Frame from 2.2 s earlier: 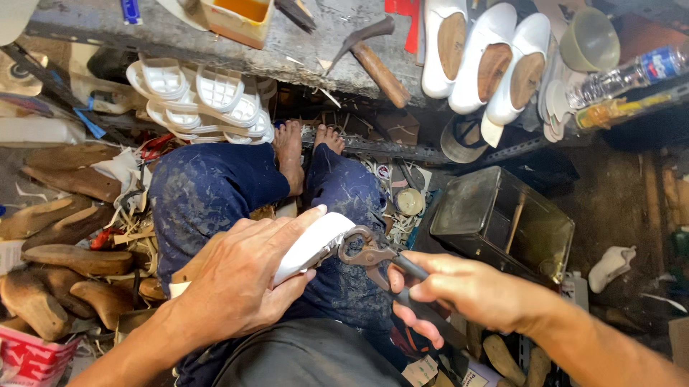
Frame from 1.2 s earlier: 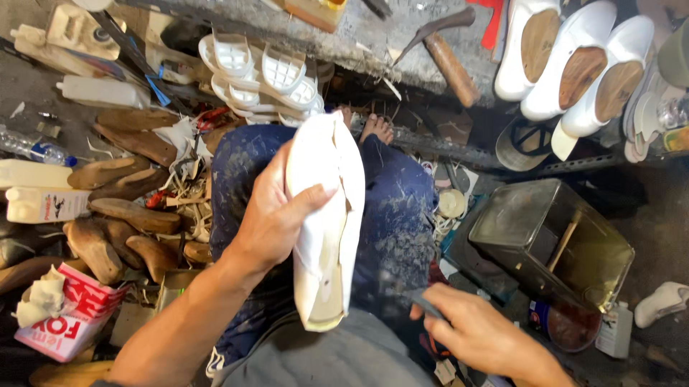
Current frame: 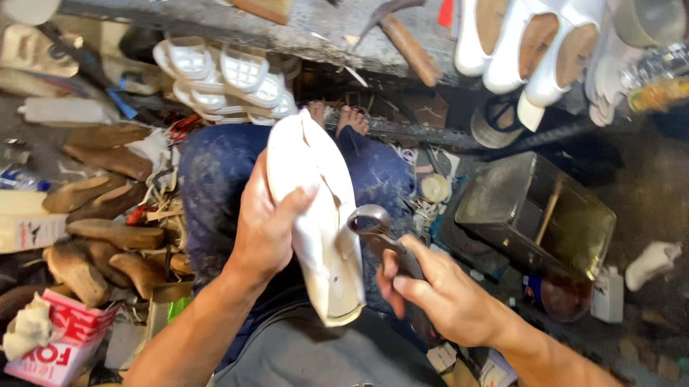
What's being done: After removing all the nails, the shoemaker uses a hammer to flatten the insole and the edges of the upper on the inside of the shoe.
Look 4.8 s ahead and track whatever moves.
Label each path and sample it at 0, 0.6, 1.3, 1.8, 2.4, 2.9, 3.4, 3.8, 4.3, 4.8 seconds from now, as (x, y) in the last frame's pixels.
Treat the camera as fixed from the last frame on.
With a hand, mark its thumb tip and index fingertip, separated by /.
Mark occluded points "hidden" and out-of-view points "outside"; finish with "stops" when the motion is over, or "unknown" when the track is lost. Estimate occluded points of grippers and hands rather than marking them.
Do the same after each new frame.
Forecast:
white shoe on a last: (318, 215) (268, 200) (324, 236) (339, 226) (337, 229) (341, 231) (329, 224) (334, 223) stops
metal pincers with dark handles: (396, 254) hidden hidden hidden (421, 308) (421, 308) (421, 308) (421, 308) (421, 308) hidden
left hand: (313, 191)/(295, 145) (242, 163)/(234, 126) (322, 193)/(304, 173) (341, 190)/(327, 174) (339, 199)/(326, 181) (339, 201)/(323, 180) (343, 281)/(309, 233) (330, 269)/(315, 242) (316, 246)/(317, 249) (337, 226)/(307, 203)
right hand: (400, 282)/(394, 281) (391, 312)/(392, 298) (375, 287)/(368, 285) (366, 260)/(362, 248) (379, 240)/(377, 233) (379, 250)/(379, 248) (352, 249)/(355, 225) (351, 249)/(360, 221) (359, 247)/(360, 221) (340, 230)/(361, 206)

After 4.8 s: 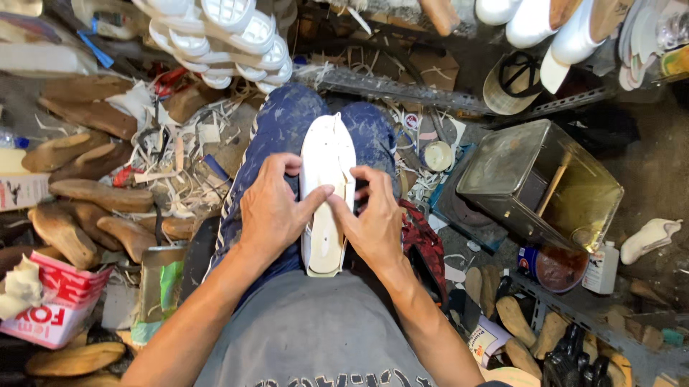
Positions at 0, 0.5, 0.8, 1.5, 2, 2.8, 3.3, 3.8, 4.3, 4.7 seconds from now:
left hand: (329, 195)/(296, 168) (309, 183)/(298, 167) (335, 188)/(304, 157) (301, 169)/(301, 172) (346, 176)/(323, 129) (326, 162)/(319, 141) (326, 164)/(314, 150) (308, 156)/(306, 152) (299, 143)/(301, 148) (347, 156)/(339, 109)
right hand: (331, 199)/(356, 174) (367, 198)/(366, 193) (349, 183)/(362, 173) (372, 181)/(373, 181) (372, 174)/(368, 139) (366, 163)/(360, 141) (350, 166)/(375, 126) (354, 159)/(359, 136) (365, 148)/(365, 145) (355, 156)/(361, 145)

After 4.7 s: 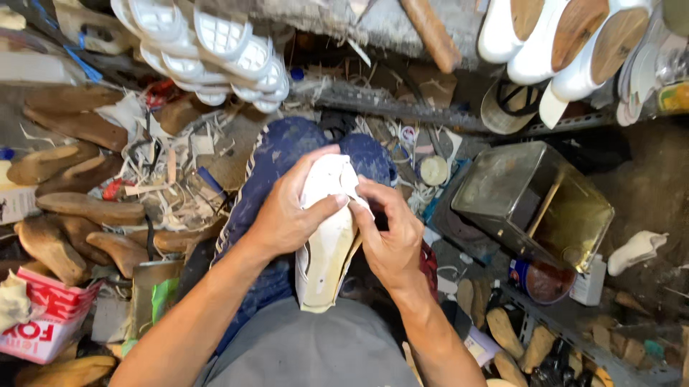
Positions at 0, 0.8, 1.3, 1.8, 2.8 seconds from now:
right hand: (353, 205)/(359, 194) (372, 214)/(372, 177) (374, 199)/(388, 169) (361, 206)/(366, 192) (358, 197)/(358, 195)

